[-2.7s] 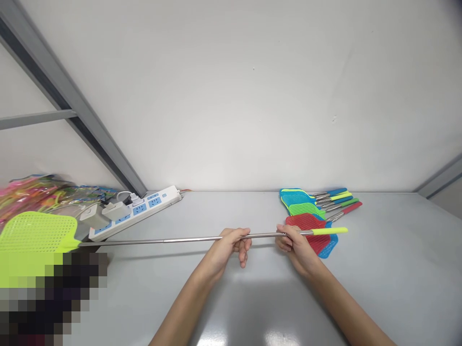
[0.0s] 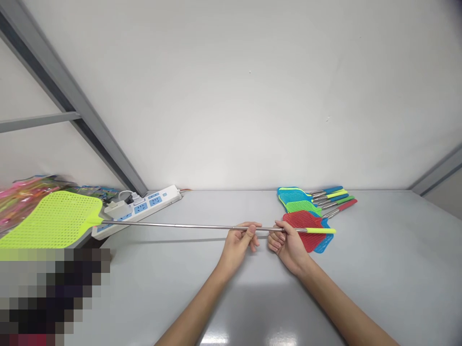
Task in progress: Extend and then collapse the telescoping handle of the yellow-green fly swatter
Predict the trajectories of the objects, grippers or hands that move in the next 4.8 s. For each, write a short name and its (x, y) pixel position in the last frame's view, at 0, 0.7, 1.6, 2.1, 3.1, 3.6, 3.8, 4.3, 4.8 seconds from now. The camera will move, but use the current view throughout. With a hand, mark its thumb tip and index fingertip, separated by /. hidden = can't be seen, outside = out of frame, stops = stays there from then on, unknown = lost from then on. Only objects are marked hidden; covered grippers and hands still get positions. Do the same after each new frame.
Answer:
yellow-green telescoping fly swatter: (186, 226) (186, 221) (199, 217) (202, 217) (188, 206) (184, 210) (184, 211) (181, 210) (178, 209)
left hand: (256, 226)/(263, 225) (252, 223)/(260, 226) (247, 220)/(251, 228) (246, 221)/(251, 227) (238, 215)/(244, 221) (236, 215)/(243, 223) (235, 215)/(241, 226) (226, 212)/(236, 228) (216, 209)/(226, 222)
right hand: (277, 221)/(287, 240) (276, 221)/(281, 239) (270, 221)/(278, 241) (271, 222)/(277, 241) (268, 222)/(278, 240) (270, 222)/(283, 238) (272, 221)/(284, 237) (277, 219)/(291, 234) (283, 217)/(295, 230)

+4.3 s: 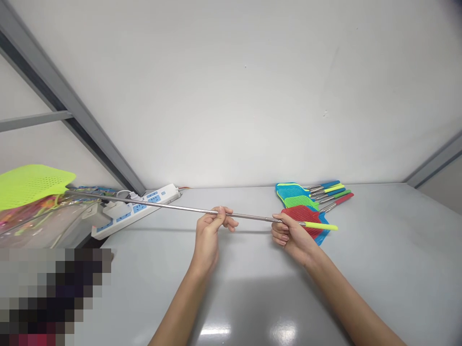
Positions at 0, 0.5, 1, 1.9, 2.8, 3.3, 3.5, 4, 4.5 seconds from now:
left hand: (224, 209)/(235, 224) (214, 206)/(225, 219) (210, 204)/(221, 218) (209, 204)/(220, 219) (206, 204)/(221, 208) (195, 203)/(220, 206) (187, 205)/(220, 207) (178, 209)/(224, 209) (198, 206)/(225, 207)
right hand: (275, 215)/(289, 228) (281, 212)/(293, 224) (285, 212)/(297, 222) (286, 215)/(296, 225) (286, 213)/(295, 226) (286, 212)/(294, 227) (286, 212)/(294, 226) (289, 211)/(296, 223) (290, 210)/(298, 225)

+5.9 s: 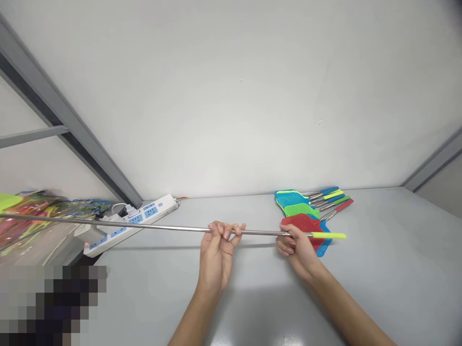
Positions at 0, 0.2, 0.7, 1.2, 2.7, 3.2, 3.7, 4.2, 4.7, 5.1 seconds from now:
yellow-green telescoping fly swatter: (170, 228) (173, 229) (187, 230) (195, 239) (269, 231) (310, 237) (317, 242) (311, 244) (316, 245) (321, 248)
left hand: (214, 222)/(226, 237) (214, 222)/(225, 236) (227, 224)/(241, 230) (248, 233)/(264, 237) (188, 227)/(205, 225) (230, 230)/(235, 231) (253, 238)/(260, 243) (199, 228)/(219, 213) (202, 224)/(216, 225) (201, 227)/(217, 226)
right hand: (282, 226)/(295, 242) (287, 224)/(298, 237) (299, 215)/(305, 237) (284, 226)/(296, 248) (299, 220)/(301, 228) (285, 230)/(285, 227) (284, 224)/(277, 241) (280, 223)/(281, 253) (275, 227)/(278, 254) (272, 230)/(274, 257)

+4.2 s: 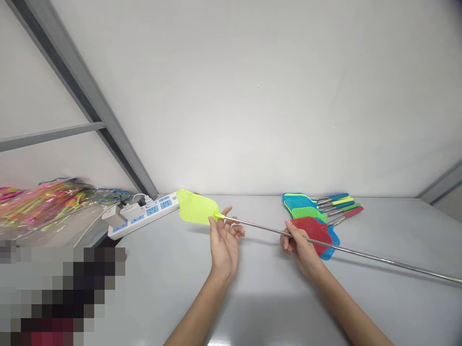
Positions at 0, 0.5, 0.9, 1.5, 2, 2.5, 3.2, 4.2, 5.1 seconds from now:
yellow-green telescoping fly swatter: (318, 242) (323, 244) (327, 248) (327, 244) (330, 248) (331, 250) (324, 235) (324, 258) (304, 236)
left hand: (212, 219)/(230, 207) (214, 217)/(227, 219) (212, 219)/(226, 220) (220, 227)/(231, 221) (231, 236)/(243, 229) (233, 243)/(248, 242) (236, 239)/(254, 240) (248, 234)/(267, 239) (213, 220)/(224, 224)
right hand: (288, 222)/(287, 250) (282, 226)/(284, 251) (279, 228)/(280, 253) (281, 228)/(278, 256) (273, 234)/(269, 265) (268, 238)/(265, 270) (257, 234)/(252, 265) (254, 236)/(252, 260) (285, 223)/(287, 241)

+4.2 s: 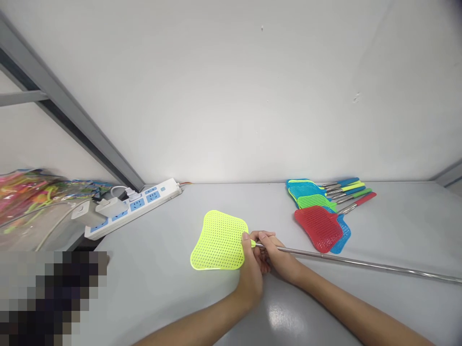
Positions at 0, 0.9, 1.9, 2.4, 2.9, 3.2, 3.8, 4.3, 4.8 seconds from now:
yellow-green telescoping fly swatter: (343, 259) (316, 232) (325, 245) (329, 245) (327, 244) (323, 243) (318, 240) (318, 241) (314, 244)
left hand: (249, 231)/(271, 235) (207, 215)/(221, 219) (220, 237)/(243, 236) (229, 239)/(252, 240) (230, 239)/(254, 240) (230, 238)/(255, 239) (229, 241)/(254, 239) (232, 239)/(257, 241) (234, 243)/(263, 236)
right hand: (256, 233)/(255, 260) (292, 216)/(295, 237) (303, 231)/(301, 252) (294, 232)/(297, 254) (292, 232)/(294, 254) (289, 231)/(290, 254) (283, 230)/(276, 259) (278, 231)/(260, 259) (269, 234)/(253, 270)

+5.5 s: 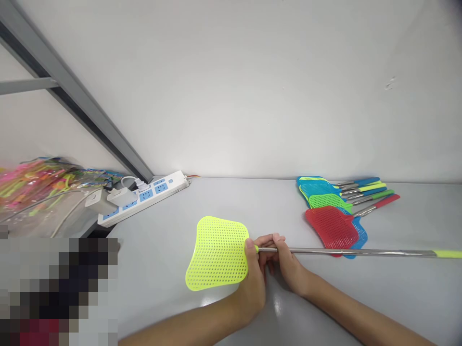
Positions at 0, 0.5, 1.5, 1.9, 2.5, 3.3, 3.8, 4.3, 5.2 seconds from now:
yellow-green telescoping fly swatter: (331, 251) (335, 249) (338, 255) (336, 255) (333, 249) (317, 244) (312, 238) stops
left hand: (250, 240)/(276, 236) (243, 232)/(267, 230) (253, 238)/(284, 249) (253, 237)/(285, 253) (245, 233)/(266, 239) (229, 225)/(246, 232) (231, 224)/(250, 231) (236, 227)/(256, 234) (235, 226)/(253, 230)
right hand: (273, 234)/(263, 275) (298, 226)/(293, 255) (283, 233)/(283, 265) (282, 233)/(282, 267) (282, 229)/(293, 253) (310, 222)/(297, 229) (297, 224)/(293, 229) (296, 227)/(286, 225) (295, 221)/(284, 221)

